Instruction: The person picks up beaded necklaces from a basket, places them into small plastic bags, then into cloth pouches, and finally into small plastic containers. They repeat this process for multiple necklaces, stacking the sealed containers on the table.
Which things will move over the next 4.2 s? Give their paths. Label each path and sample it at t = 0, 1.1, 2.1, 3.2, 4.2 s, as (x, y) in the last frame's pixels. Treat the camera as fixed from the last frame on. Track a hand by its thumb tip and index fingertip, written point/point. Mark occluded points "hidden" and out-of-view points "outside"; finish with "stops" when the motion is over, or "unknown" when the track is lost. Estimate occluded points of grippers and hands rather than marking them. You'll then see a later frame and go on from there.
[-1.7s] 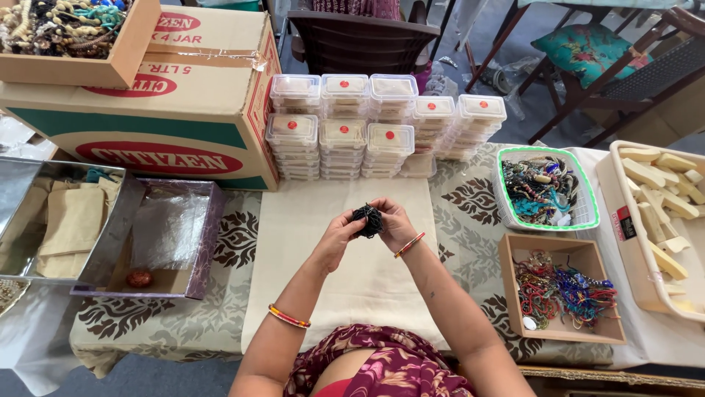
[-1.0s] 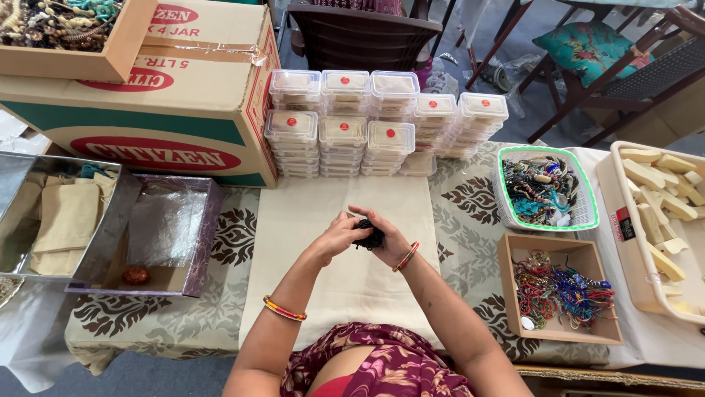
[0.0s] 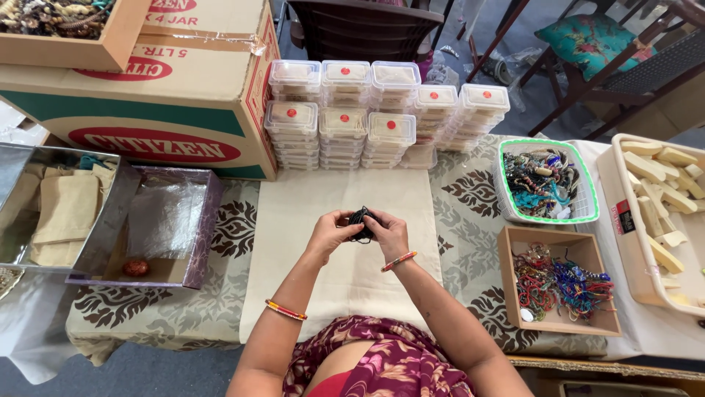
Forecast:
black beaded necklace: (362, 225) (339, 240) (383, 255) (378, 254) (369, 273)
small clear plastic bag: hidden (157, 211) (172, 214) (347, 228) (347, 231)
left hand: (359, 226)/(356, 216) (208, 201)/(193, 195) (201, 199)/(199, 199) (339, 258)/(340, 248) (352, 245)/(351, 240)
right hand: (368, 218)/(365, 209) (343, 228)/(335, 229) (390, 242)/(379, 246) (384, 241)/(372, 247) (370, 257)/(361, 249)

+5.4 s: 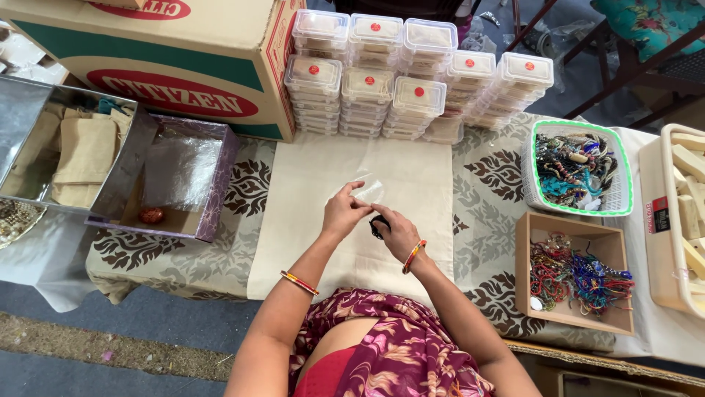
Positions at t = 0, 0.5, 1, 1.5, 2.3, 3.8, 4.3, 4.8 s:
black beaded necklace: (379, 226) (386, 213) (386, 207) (382, 194) (357, 193) (366, 165) (366, 165) (376, 174)
small clear plastic bag: (363, 193) (355, 187) (361, 179) (369, 182) (359, 186) (374, 151) (375, 149) (387, 160)
left hand: (371, 208)/(362, 184) (360, 207)/(375, 193) (379, 211)/(388, 190) (381, 201)/(390, 179) (346, 195)/(359, 174) (371, 165)/(369, 151) (367, 155)/(368, 148) (377, 168)/(379, 161)
right hand: (377, 224)/(374, 205) (393, 203)/(387, 195) (387, 195)/(379, 189) (401, 180)/(378, 180) (364, 208)/(357, 187) (422, 146)/(416, 144) (407, 173)/(411, 162) (441, 148)/(438, 140)

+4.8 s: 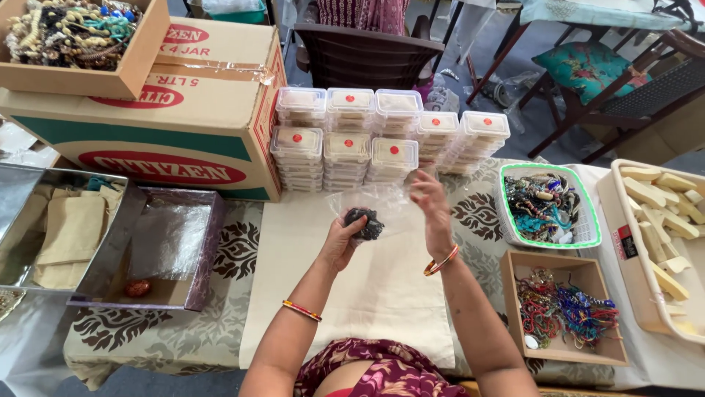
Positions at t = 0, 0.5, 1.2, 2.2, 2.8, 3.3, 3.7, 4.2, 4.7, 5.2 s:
black beaded necklace: (363, 224) (374, 231) (362, 243) (362, 253) (358, 254) (355, 251) (359, 250) (361, 256) (371, 253) (369, 261)
small clear plastic bag: (372, 210) (378, 225) (371, 232) (369, 244) (370, 244) (358, 246) (359, 250) (363, 256) (376, 242) (369, 250)
left hand: (364, 217)/(366, 211) (360, 221)/(366, 217) (356, 240)/(357, 232) (357, 255)/(361, 246) (354, 244)/(353, 235) (347, 241)/(349, 232) (344, 259)/(347, 256) (356, 256)/(354, 237) (371, 257)/(364, 250) (364, 254)/(365, 249)
right hand: (420, 195)/(417, 189) (394, 219)/(393, 207) (382, 238)/(381, 236) (379, 240)/(377, 237) (389, 238)/(392, 227) (372, 253)/(366, 219) (377, 256)/(377, 256) (386, 264)/(374, 261) (377, 249)/(389, 240) (375, 247)/(373, 245)

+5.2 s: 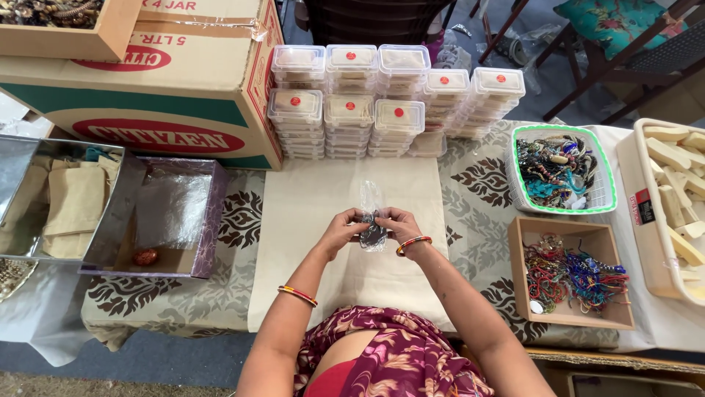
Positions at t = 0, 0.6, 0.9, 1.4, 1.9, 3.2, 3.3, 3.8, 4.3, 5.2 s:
black beaded necklace: (372, 232) (369, 236) (368, 240) (369, 245) (373, 244) (366, 232) (365, 231) (366, 230) (365, 231) (388, 230)
small clear plastic bag: (372, 221) (369, 230) (368, 236) (369, 248) (373, 244) (366, 232) (365, 231) (366, 230) (365, 231) (388, 230)
beige drawstring cloth pouch: (75, 200) (75, 200) (75, 200) (75, 200) (75, 200) (78, 184) (72, 183) (78, 188) (47, 158) (340, 199)
left hand: (367, 224)/(368, 220) (364, 226)/(364, 218) (361, 231)/(357, 219) (356, 237)/(361, 235) (364, 260)/(372, 247) (102, 171)/(99, 180) (103, 176)/(99, 184) (99, 184)/(92, 193) (63, 172)/(60, 173) (338, 228)/(339, 215)
right hand: (378, 217)/(376, 215) (376, 223)/(371, 216) (373, 228)/(372, 220) (380, 237)/(373, 234) (385, 256)/(375, 236) (372, 223)/(371, 224) (372, 224)/(370, 224) (372, 223)/(370, 223) (372, 224)/(370, 223) (396, 223)/(393, 224)

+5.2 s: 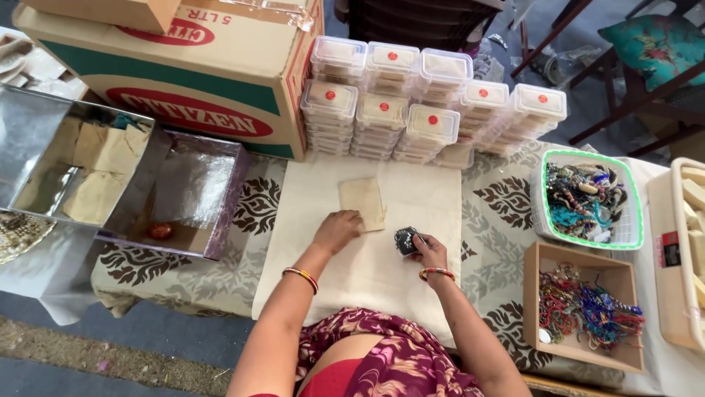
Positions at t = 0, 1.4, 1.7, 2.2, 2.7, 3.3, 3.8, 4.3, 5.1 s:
black beaded necklace: (407, 240) (380, 230) (382, 228) (382, 226) (393, 230) (401, 236) hidden hidden hidden
small clear plastic bag: (407, 240) (380, 230) (382, 228) (382, 226) (393, 230) (401, 236) hidden hidden hidden
beige drawstring cloth pouch: (362, 204) (364, 201) (363, 200) (372, 195) (369, 203) (387, 208) (386, 212) stops
left hand: (357, 233)/(359, 220) (365, 234)/(374, 220) (369, 234)/(376, 219) (367, 220)/(360, 212) (381, 231)/(382, 215) (387, 235)/(387, 224) (372, 233)/(373, 227) (371, 241)/(368, 236) (340, 228)/(340, 226)
right hand: (416, 235)/(412, 235) (382, 226)/(395, 225) (383, 225)/(394, 224) (388, 221)/(394, 225) (390, 227)/(398, 232) (392, 233)/(402, 228) (386, 238)/(398, 221) (398, 246)/(406, 232) (434, 245)/(436, 245)

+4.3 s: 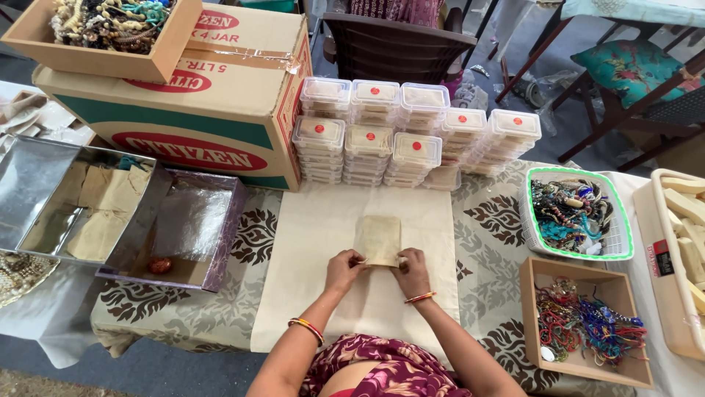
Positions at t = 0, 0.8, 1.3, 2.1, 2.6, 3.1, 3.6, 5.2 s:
beige drawstring cloth pouch: (380, 240) (380, 238) (377, 239) (380, 230) (370, 258) (379, 257) (377, 264) (359, 272)
left hand: (364, 264)/(360, 259) (334, 253)/(333, 251) (355, 236)/(354, 237) (376, 256)/(381, 243) (368, 279)/(380, 258) (369, 265)/(368, 250) (372, 280)/(376, 253) (364, 270)/(351, 256)
right hand: (391, 268)/(398, 253) (426, 265)/(428, 265) (401, 236)/(402, 232) (384, 259)/(378, 252) (372, 286)/(375, 268) (373, 263)/(387, 244) (373, 276)/(383, 249) unknown

